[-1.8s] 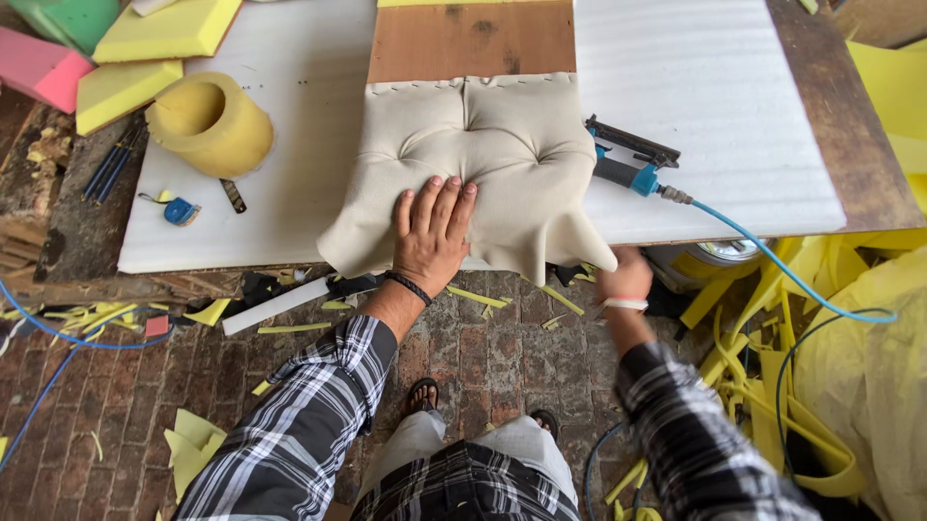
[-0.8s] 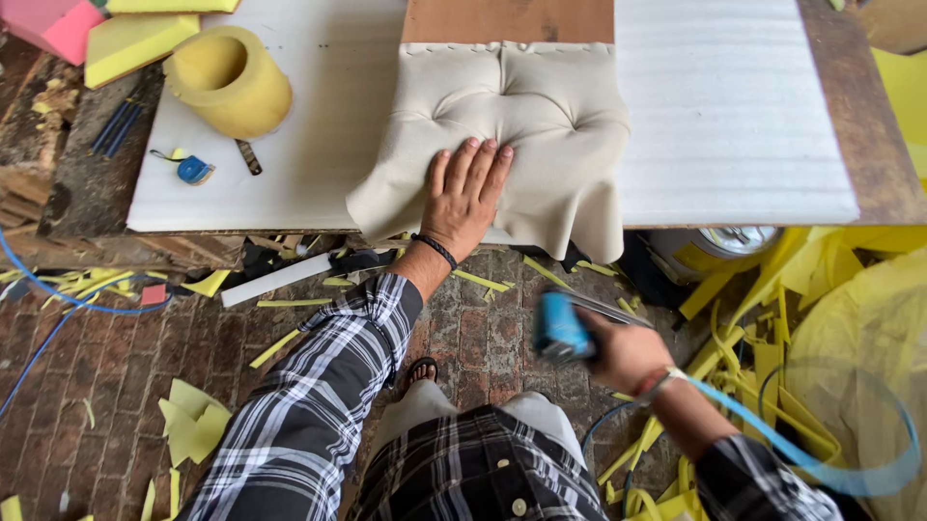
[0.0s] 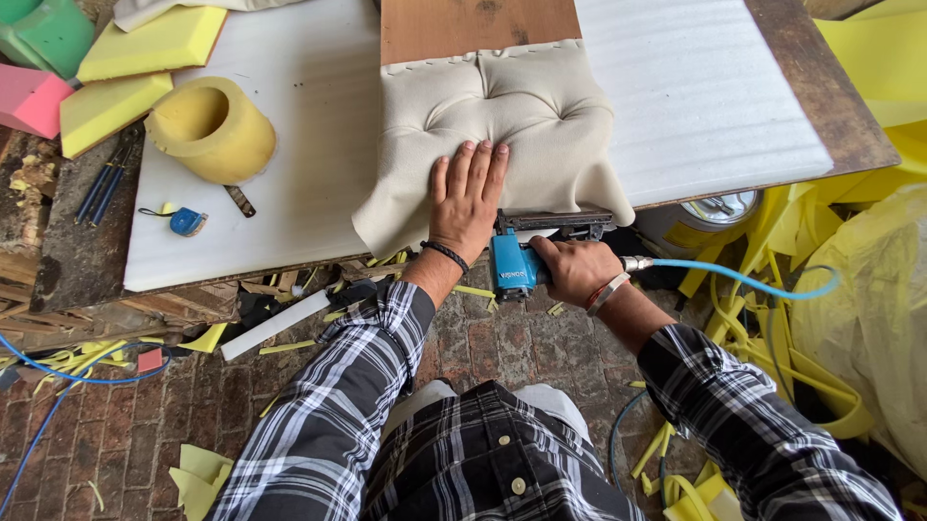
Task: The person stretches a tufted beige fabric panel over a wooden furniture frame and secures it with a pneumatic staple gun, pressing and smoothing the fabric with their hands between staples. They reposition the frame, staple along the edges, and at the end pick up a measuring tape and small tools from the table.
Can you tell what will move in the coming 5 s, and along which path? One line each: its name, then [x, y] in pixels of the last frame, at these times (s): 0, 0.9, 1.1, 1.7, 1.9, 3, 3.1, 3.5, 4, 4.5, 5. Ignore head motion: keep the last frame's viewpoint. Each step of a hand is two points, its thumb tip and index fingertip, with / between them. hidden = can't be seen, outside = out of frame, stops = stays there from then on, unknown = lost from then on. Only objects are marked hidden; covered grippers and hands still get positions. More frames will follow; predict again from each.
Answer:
blue pneumatic staple gun: [536, 258] [547, 258] [619, 209] [614, 58] [609, 63] [609, 63] [609, 63] [609, 63] [609, 44] [651, 214] [547, 294]
wooden furniture frame with foam padding: [481, 35] [483, 24] [505, 26] [523, 46] stops
tufted beige fabric panel: [495, 136] [509, 137] [574, 125] [620, 135] [621, 155] [617, 148] [606, 158] [612, 151] [610, 139] [614, 127] [604, 144]
left hand: [489, 188]/[502, 146] [444, 211]/[427, 150] [534, 249]/[500, 159] [633, 181]/[661, 133] [633, 179]/[662, 135] [640, 232]/[664, 205] [571, 235]/[554, 175] [557, 246]/[543, 234] [550, 234]/[543, 239] [548, 243]/[543, 236] [543, 240]/[544, 226]
right hand: [551, 277]/[534, 235] [555, 284]/[548, 228] [600, 242]/[626, 179] [677, 90]/[691, 68] [635, 246]/[605, 252] [584, 230]/[577, 231] [588, 236]/[575, 236] [578, 228]/[569, 231] [596, 94]/[644, 15] [646, 251]/[680, 195] [543, 298]/[540, 278]

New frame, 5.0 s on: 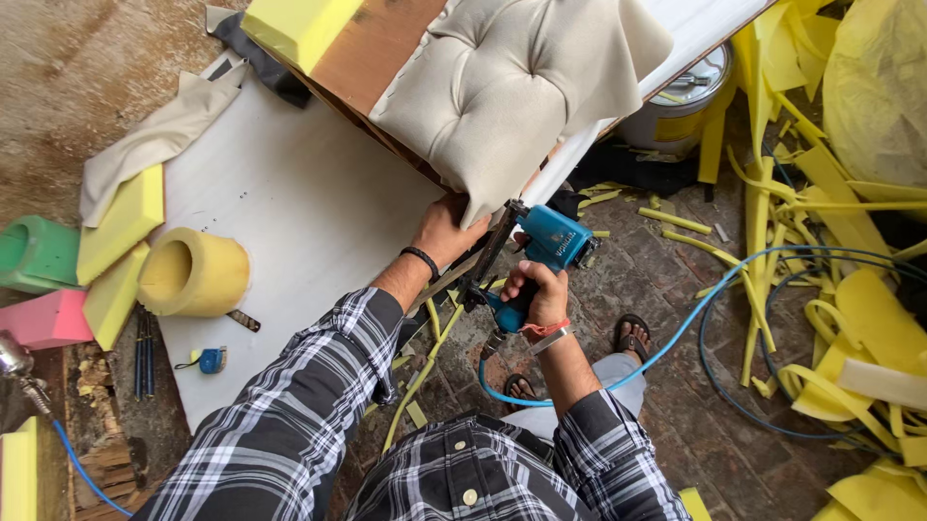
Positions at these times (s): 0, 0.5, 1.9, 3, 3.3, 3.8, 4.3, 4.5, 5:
blue pneumatic staple gun: [530, 258] [534, 260] [576, 241] [518, 293] [512, 284] [524, 268] [528, 284] [518, 189] [366, 182]
tufted beige fabric panel: [504, 87] [503, 94] [502, 81] [510, 88] [518, 84] [533, 78] [554, 69] stops
left hand: [494, 211]/[490, 196] [474, 228]/[464, 215] [489, 219]/[458, 185] [479, 207]/[469, 206] [487, 204]/[480, 203] [485, 217]/[492, 210] [497, 235]/[505, 226] [475, 225]/[471, 167] [349, 242]/[305, 211]
right hand: [524, 264]/[515, 246] [529, 262]/[517, 254] [556, 246]/[554, 249] [521, 329]/[499, 258] [513, 321]/[499, 249] [517, 305]/[518, 247] [520, 327]/[533, 267] [483, 208]/[493, 199] [353, 191]/[347, 181]

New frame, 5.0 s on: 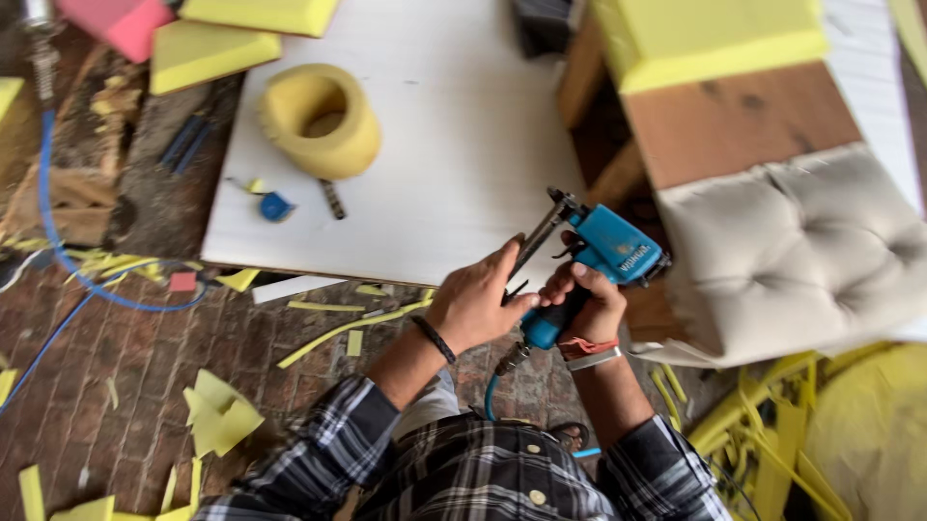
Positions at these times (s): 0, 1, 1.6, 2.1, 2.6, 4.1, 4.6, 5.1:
blue pneumatic staple gun: [585, 260] [542, 227] [558, 211] [503, 186] [434, 149] [369, 104] [266, 75] [259, 50]
yellow foam ring: [319, 122] [319, 122] [319, 122] [319, 122] [319, 122] [295, 70] [305, 80] [305, 80]
left hand: [533, 299]/[515, 236] [427, 268]/[418, 268] [471, 278]/[476, 284] [367, 263]/[370, 258] [393, 175]/[382, 123] [265, 123]/[262, 99] [174, 31]/[154, 3] outside
right hand: [578, 269]/[565, 239] [538, 218]/[542, 198] [568, 205]/[557, 183] [508, 174]/[494, 157] [432, 156]/[430, 141] [376, 97]/[365, 81] [266, 69]/[264, 62] [256, 58]/[250, 50]

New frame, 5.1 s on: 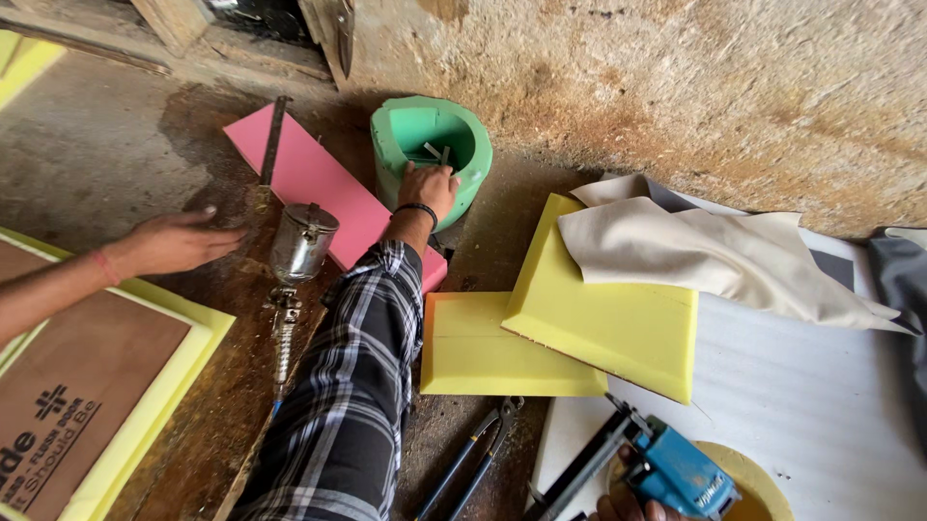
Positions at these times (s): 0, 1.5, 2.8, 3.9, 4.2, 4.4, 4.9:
blue pneumatic staple gun: [655, 466] [628, 467] outside outside outside outside outside
metal staple strips: [436, 153] [483, 145] [552, 462] outside outside outside outside
left hand: [457, 178]/[450, 173] [483, 168]/[486, 155] [563, 452]/[553, 452] outside/[566, 519] [565, 515]/[563, 504] [567, 512]/[563, 498] outside
right hand: [661, 491]/[620, 436] [638, 483]/[608, 435] outside outside outside outside outside

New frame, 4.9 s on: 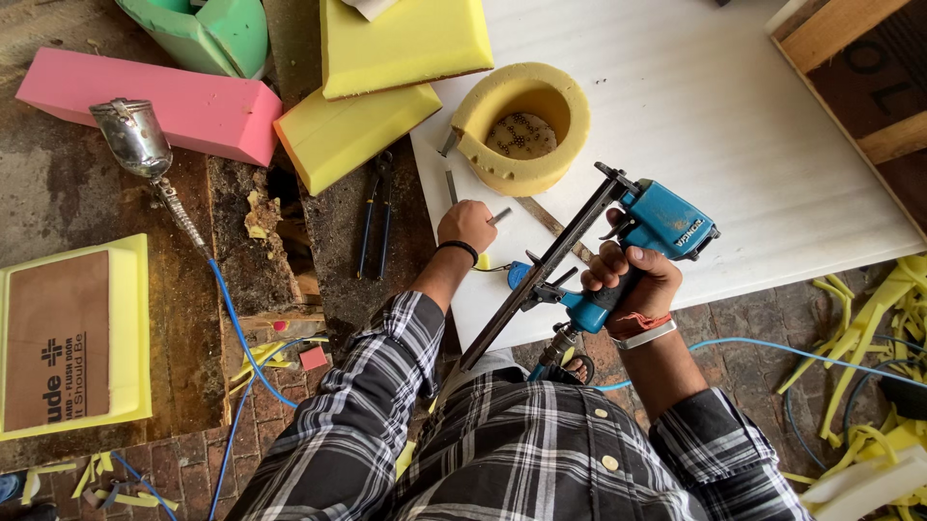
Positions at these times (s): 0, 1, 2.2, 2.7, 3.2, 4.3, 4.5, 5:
blue pneumatic staple gun: [629, 246] [617, 244] [705, 278] [856, 401] outside outside outside outside
metal staple strips: [497, 219] [483, 207] [561, 249] [764, 330] hidden hidden hidden hidden
left hand: [487, 227]/[486, 220] [487, 213]/[487, 203] [551, 251]/[550, 231] [763, 340]/[745, 318] [917, 428]/outside outside outside outside
right hand: [633, 250]/[612, 217] [622, 243]/[599, 212] [715, 290]/[694, 248] [874, 420]/[857, 367] outside outside outside outside

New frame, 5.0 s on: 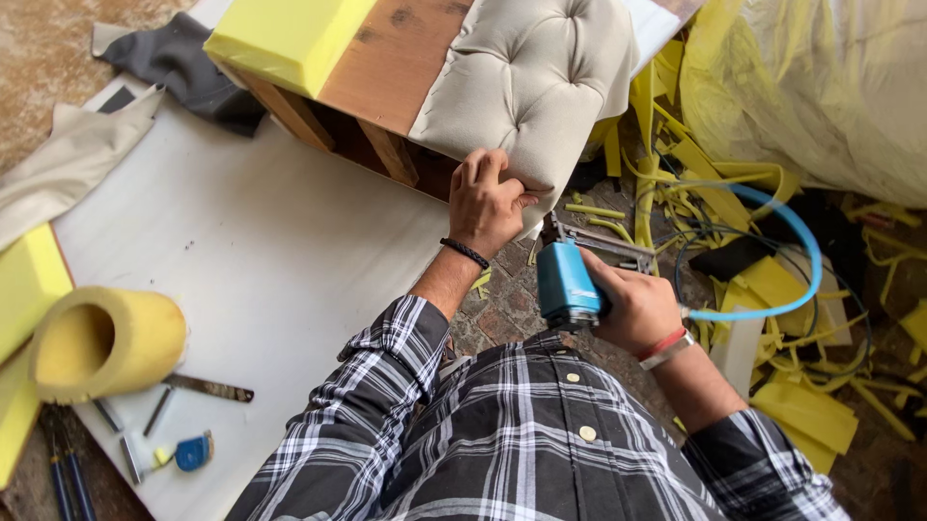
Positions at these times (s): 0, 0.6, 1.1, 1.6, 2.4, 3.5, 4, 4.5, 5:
blue pneumatic staple gun: [582, 275] [569, 268] [590, 295] [555, 274] [556, 275] [537, 263] [609, 276] [637, 227] [648, 89]
left hand: [532, 197]/[515, 196] [536, 207]/[524, 202] [549, 231]/[523, 231] [520, 210]/[508, 205] [521, 214]/[509, 212] [467, 208]/[464, 204] [559, 169]/[560, 133] [559, 139]/[526, 78] [518, 47]/[483, 4]
right hand: [593, 314]/[578, 250] [568, 291]/[571, 254] [595, 326]/[591, 274] [560, 298]/[553, 256] [549, 307]/[555, 251] [543, 289]/[545, 255] [612, 303]/[620, 262] [627, 255]/[634, 240] [648, 120]/[648, 87]

